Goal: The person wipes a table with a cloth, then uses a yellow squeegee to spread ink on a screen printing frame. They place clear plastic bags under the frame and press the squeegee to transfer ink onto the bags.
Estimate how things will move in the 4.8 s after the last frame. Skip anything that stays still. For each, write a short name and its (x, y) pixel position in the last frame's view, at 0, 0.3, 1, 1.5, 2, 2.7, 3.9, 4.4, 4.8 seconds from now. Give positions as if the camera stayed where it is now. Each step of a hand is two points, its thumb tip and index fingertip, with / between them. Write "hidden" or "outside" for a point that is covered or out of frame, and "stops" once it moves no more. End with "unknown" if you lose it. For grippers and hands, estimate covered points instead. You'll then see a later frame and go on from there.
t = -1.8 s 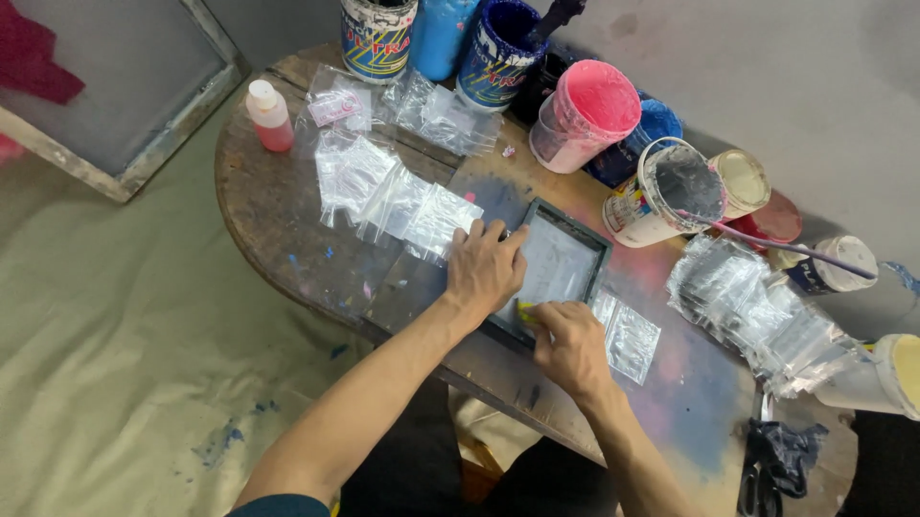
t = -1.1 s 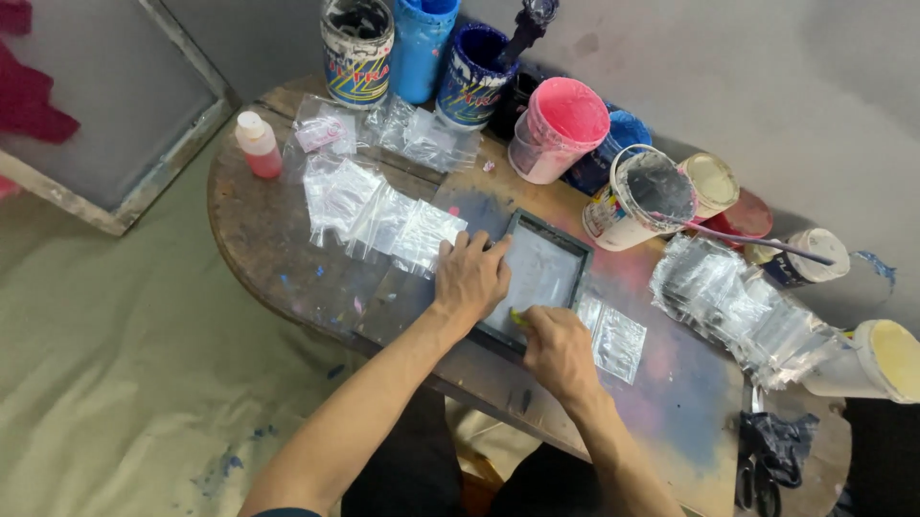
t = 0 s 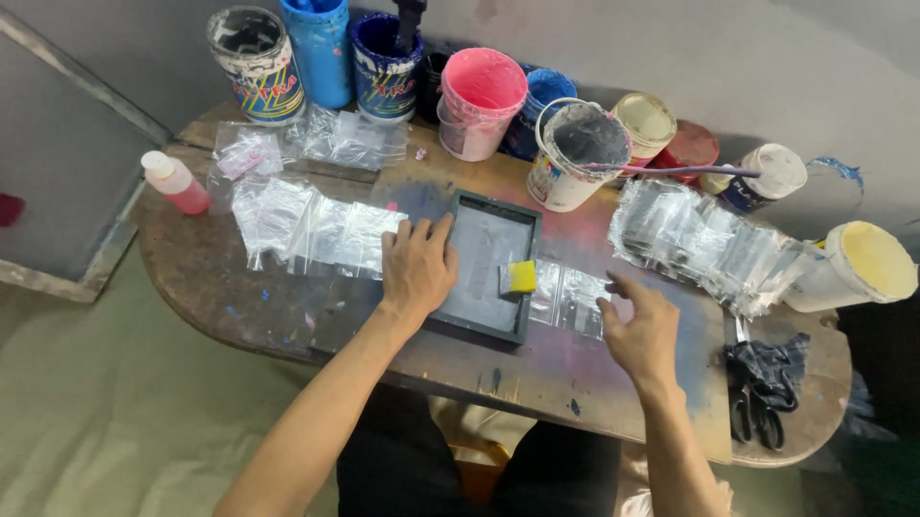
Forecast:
small black screen printing frame: (483, 269) (483, 269) (483, 269) (483, 269) (483, 269) (488, 262) (456, 255) (454, 254) (460, 262)
strip of clear plastic bags: (569, 297) (561, 289) (560, 285) (552, 287) (552, 289) (552, 291) (555, 285) (565, 284) (567, 285)
left hand: (445, 244)/(448, 220) (451, 244)/(445, 225) (450, 244)/(439, 233) (449, 242)/(440, 230) (447, 243)/(441, 227) (445, 244)/(440, 229) (417, 240)/(409, 227) (414, 233)/(407, 222) (421, 239)/(414, 227)
right hand: (600, 302)/(607, 273) (565, 307)/(569, 271) (562, 311)/(565, 274) (561, 313)/(565, 276) (560, 313)/(564, 275) (559, 314)/(562, 276) (581, 316)/(580, 276) (592, 320)/(592, 275) (592, 318)/(590, 275)

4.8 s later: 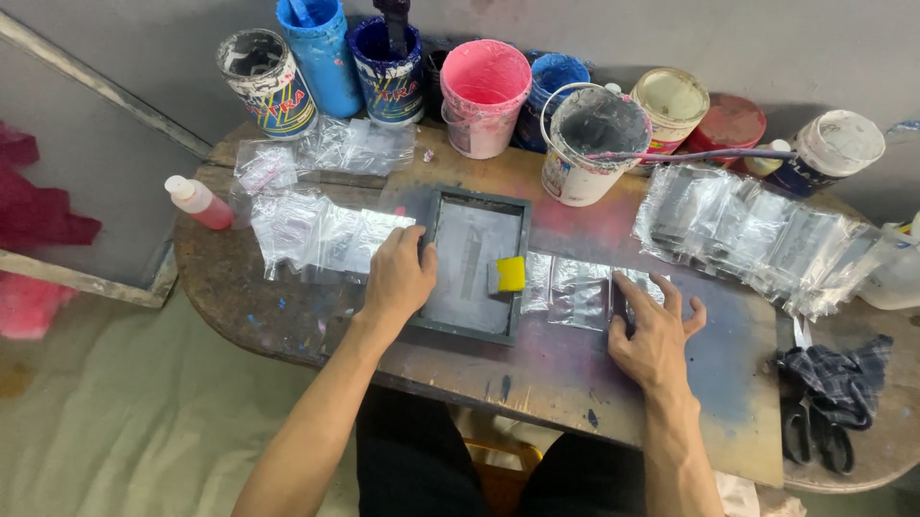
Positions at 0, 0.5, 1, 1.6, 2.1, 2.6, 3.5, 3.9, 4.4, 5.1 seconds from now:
yellow squeegee: (507, 274) (507, 274) (507, 274) (507, 274) (507, 274) (507, 274) (511, 276) (510, 275) (513, 278) (478, 239)
right hand: (620, 322)/(616, 276) (619, 324)/(616, 275) (619, 324)/(617, 274) (619, 324)/(616, 274) (620, 323)/(618, 275) (622, 325)/(616, 275) (517, 275)/(537, 286) (520, 274)/(535, 287) (524, 276)/(536, 290) (492, 242)/(501, 237)

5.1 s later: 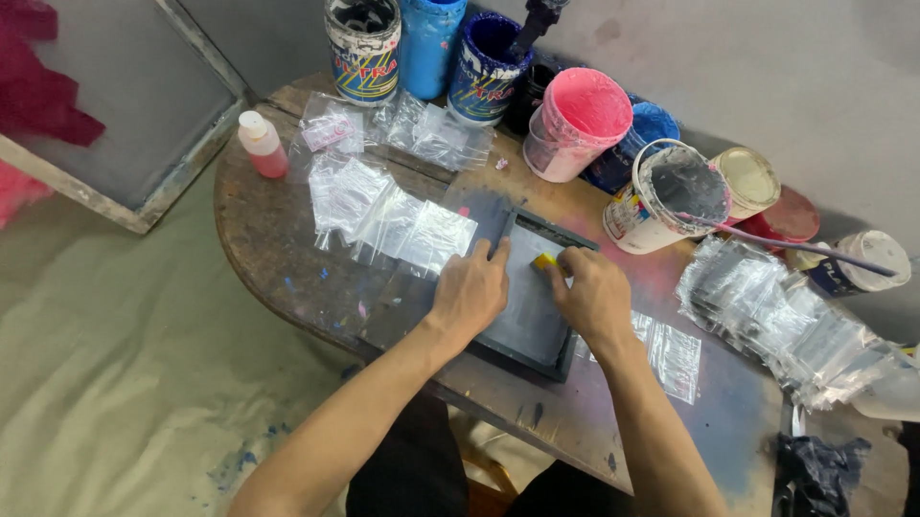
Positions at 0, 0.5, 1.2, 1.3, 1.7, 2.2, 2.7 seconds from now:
yellow squeegee: (543, 263) (524, 297) (536, 283) (531, 301) (537, 299) (517, 320) (564, 317)
right hand: (550, 268)/(561, 266) (534, 303)/(530, 309) (548, 291)/(541, 289) (539, 309)/(533, 306) (548, 306)/(545, 300) (522, 332)/(519, 327) (568, 314)/(580, 303)

